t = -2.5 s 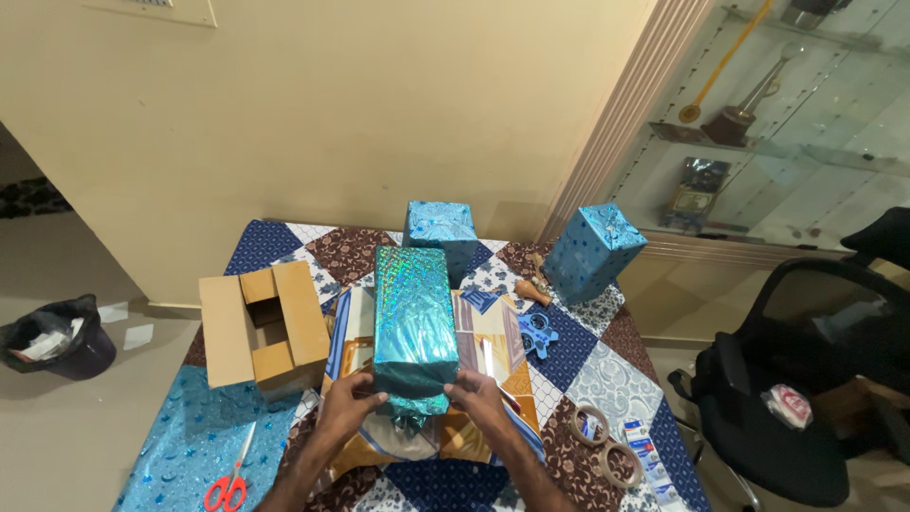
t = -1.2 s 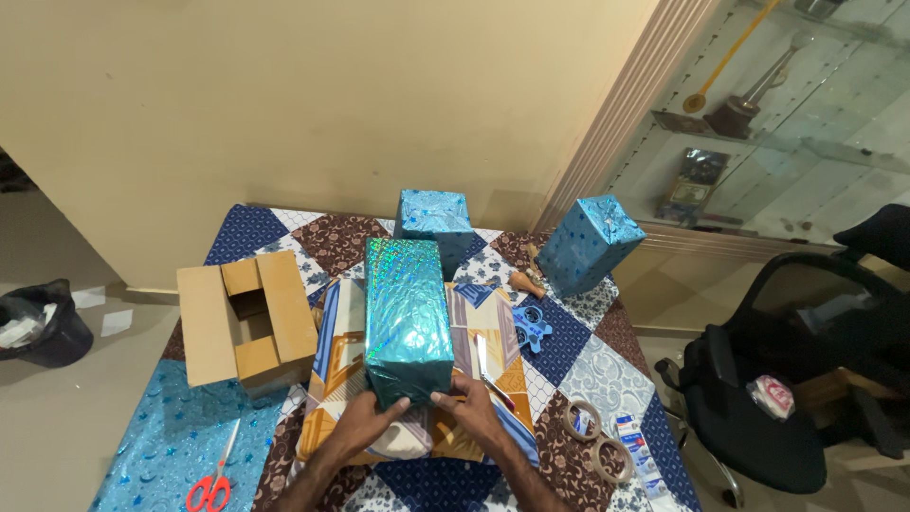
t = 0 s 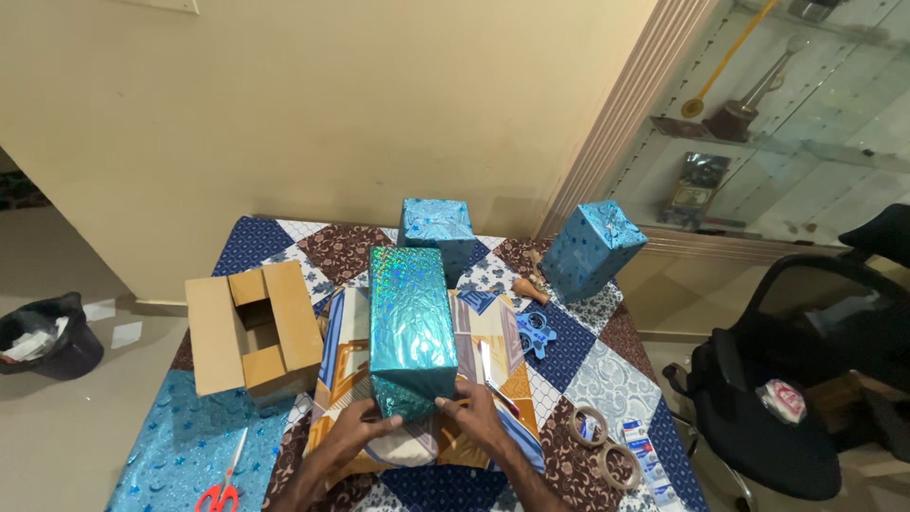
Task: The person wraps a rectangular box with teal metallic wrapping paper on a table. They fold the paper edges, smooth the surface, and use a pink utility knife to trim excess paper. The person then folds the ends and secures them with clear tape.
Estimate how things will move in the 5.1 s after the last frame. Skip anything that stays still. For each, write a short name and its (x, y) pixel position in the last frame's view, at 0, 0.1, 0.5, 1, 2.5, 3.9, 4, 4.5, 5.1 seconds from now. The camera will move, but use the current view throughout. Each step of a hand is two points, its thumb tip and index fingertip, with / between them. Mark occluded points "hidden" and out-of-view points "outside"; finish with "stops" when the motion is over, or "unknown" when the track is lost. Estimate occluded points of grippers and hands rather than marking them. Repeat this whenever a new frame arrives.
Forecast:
left hand: (401, 421)/(391, 420) (395, 417)/(385, 424) (378, 405)/(372, 402) (417, 426)/(402, 420) (378, 404)/(366, 402) (373, 402)/(370, 393) (374, 400)/(371, 391) (356, 400)/(360, 388) (361, 392)/(365, 366)
right hand: (439, 402)/(438, 396) (440, 403)/(439, 396) (439, 396)/(438, 387) (440, 392)/(438, 386) (443, 397)/(445, 386) (449, 403)/(459, 387) (451, 400)/(455, 390) (475, 388)/(461, 380) (453, 383)/(457, 368)

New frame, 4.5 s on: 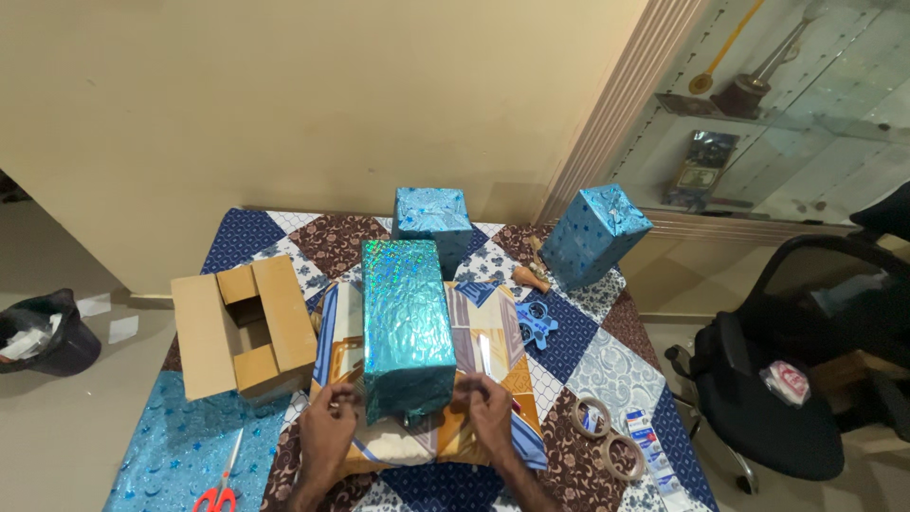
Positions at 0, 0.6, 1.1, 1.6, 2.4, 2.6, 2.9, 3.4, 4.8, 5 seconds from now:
box wrapped in teal metallic paper: (407, 324) (404, 324) (405, 320) (408, 318) (406, 317) (404, 318) (404, 318) (407, 318) (420, 324) (424, 343)
left hand: (348, 403)/(352, 391) (353, 395)/(356, 368) (361, 391)/(365, 385) (364, 394)/(364, 383) (373, 394)/(367, 390) (370, 396)/(364, 383) (369, 398)/(370, 387) (353, 391)/(357, 375) (374, 384)/(370, 364) (376, 370)/(364, 337)
right hand: (471, 387)/(456, 379) (448, 383)/(452, 367) (447, 380)/(450, 371) (462, 391)/(444, 380) (443, 384)/(441, 379) (442, 387)/(439, 379) (444, 385)/(452, 374) (447, 381)/(456, 367) (465, 372)/(470, 369) (476, 363)/(478, 365)

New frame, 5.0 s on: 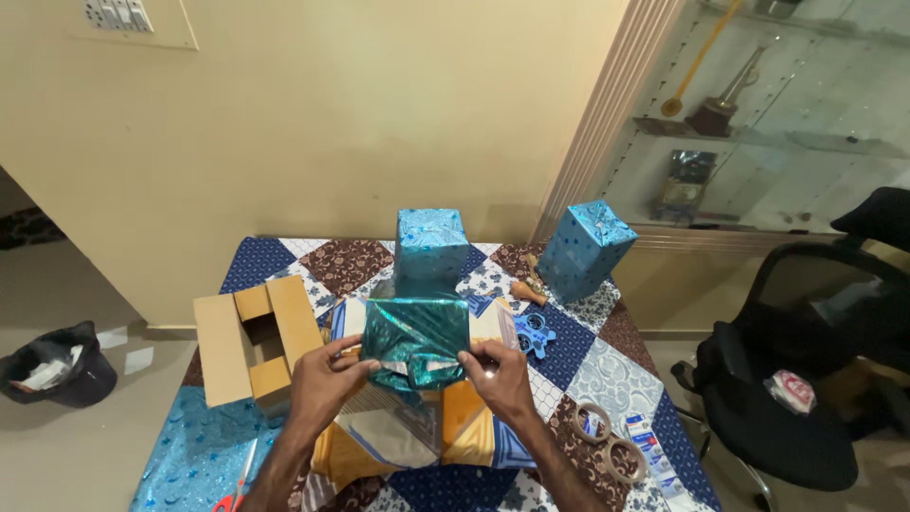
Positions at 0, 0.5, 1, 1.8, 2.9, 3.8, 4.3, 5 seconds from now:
box wrapped in teal metallic paper: (415, 343) (416, 346) (418, 336) (420, 320) (421, 320) (421, 325) stops
left hand: (373, 368)/(362, 340) (371, 344)/(362, 349) (380, 330)/(376, 342) (412, 328)/(406, 307) (410, 326)/(409, 308) (412, 362)/(406, 322) (408, 357)/(408, 326) (422, 355)/(419, 336)
right hand: (463, 358)/(466, 360) (462, 355)/(463, 351) (464, 332)/(469, 332) (442, 330)/(473, 306) (433, 308)/(472, 281) (451, 341)/(458, 337) (447, 348)/(449, 336) (453, 349)/(446, 336)

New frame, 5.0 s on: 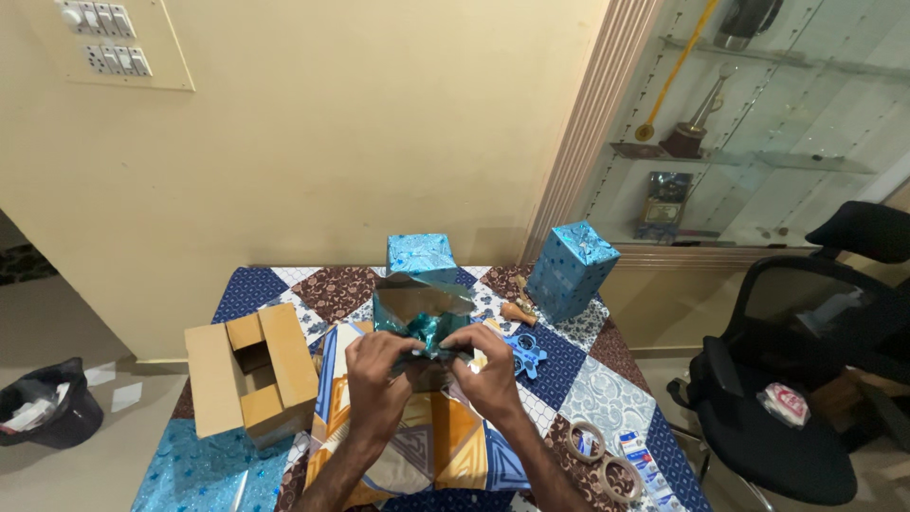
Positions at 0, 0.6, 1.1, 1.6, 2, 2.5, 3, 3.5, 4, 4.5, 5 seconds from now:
left hand: (423, 363)/(420, 344) (409, 374)/(408, 359) (417, 373)/(427, 345) (404, 393)/(420, 354) (361, 329)/(352, 293) (404, 320)/(375, 264) (411, 332)/(376, 277) (396, 311)/(397, 297) (393, 310)/(396, 295) (395, 314)/(399, 302) (389, 311)/(393, 296)
right hand: (453, 357)/(447, 345) (443, 365)/(435, 352) (459, 374)/(442, 345) (472, 339)/(482, 285) (456, 332)/(450, 292) (456, 300)/(456, 291) (457, 321)/(443, 261) (440, 297)/(438, 281) (441, 321)/(441, 295) (446, 301)/(446, 290) (465, 320)/(462, 273)

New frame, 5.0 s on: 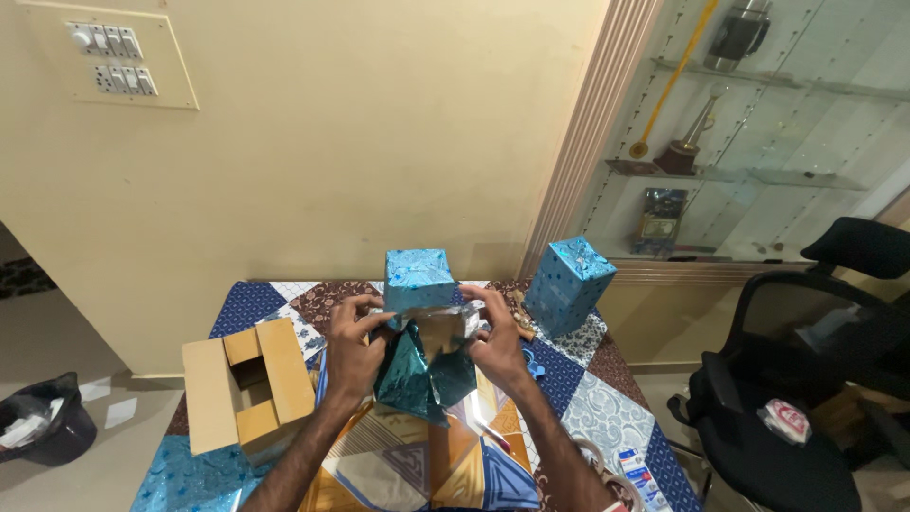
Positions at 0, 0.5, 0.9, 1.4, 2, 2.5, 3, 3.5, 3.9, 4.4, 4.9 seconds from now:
left hand: (391, 330)/(394, 315) (377, 333)/(389, 312) (384, 327)/(377, 321) (383, 332)/(381, 338) (390, 339)/(385, 345) (388, 344)/(367, 334) (422, 398)/(440, 373) (422, 385)/(426, 365) (377, 344)/(367, 330) (419, 375)/(415, 363) (416, 379)/(424, 353)
right hand: (466, 338)/(462, 292) (462, 332)/(451, 314) (472, 328)/(454, 327) (470, 306)/(475, 322) (466, 318)/(467, 323) (452, 340)/(463, 326) (455, 334)/(461, 330) (462, 339)/(468, 330) (461, 339)/(468, 330) (463, 336)/(461, 328) (457, 337)/(451, 326)

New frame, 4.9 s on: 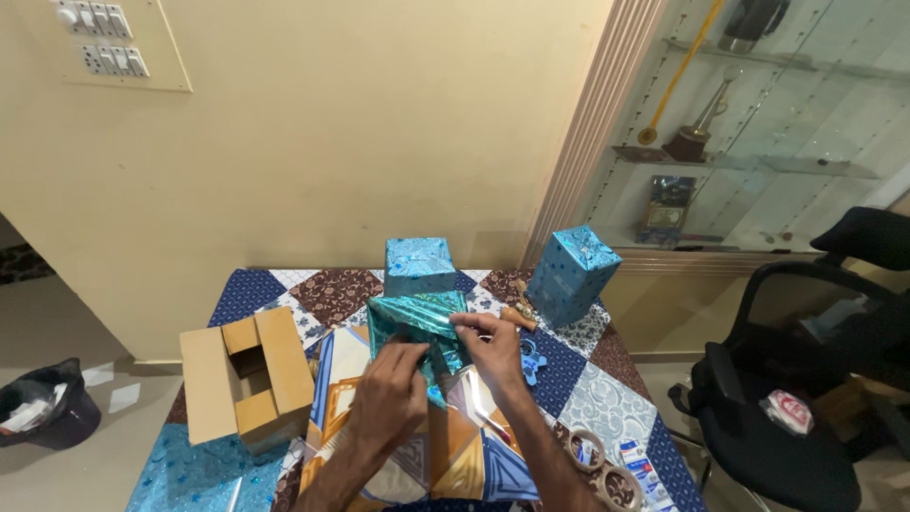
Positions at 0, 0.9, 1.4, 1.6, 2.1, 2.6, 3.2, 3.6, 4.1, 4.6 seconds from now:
left hand: (415, 373)/(424, 346) (417, 356)/(416, 329) (421, 354)/(416, 342) (422, 366)/(428, 338) (411, 353)/(419, 341) (411, 330)/(404, 270) (401, 350)/(410, 333) (400, 351)/(407, 336) (395, 352)/(403, 334) (394, 318)/(383, 314)
right hand: (458, 330)/(452, 318) (437, 344)/(452, 312) (437, 346)/(454, 314) (436, 341)/(454, 314) (430, 347)/(453, 316) (427, 355)/(454, 317) (440, 344)/(457, 320) (462, 330)/(470, 319) (462, 336)/(471, 335) (467, 331)/(469, 325)

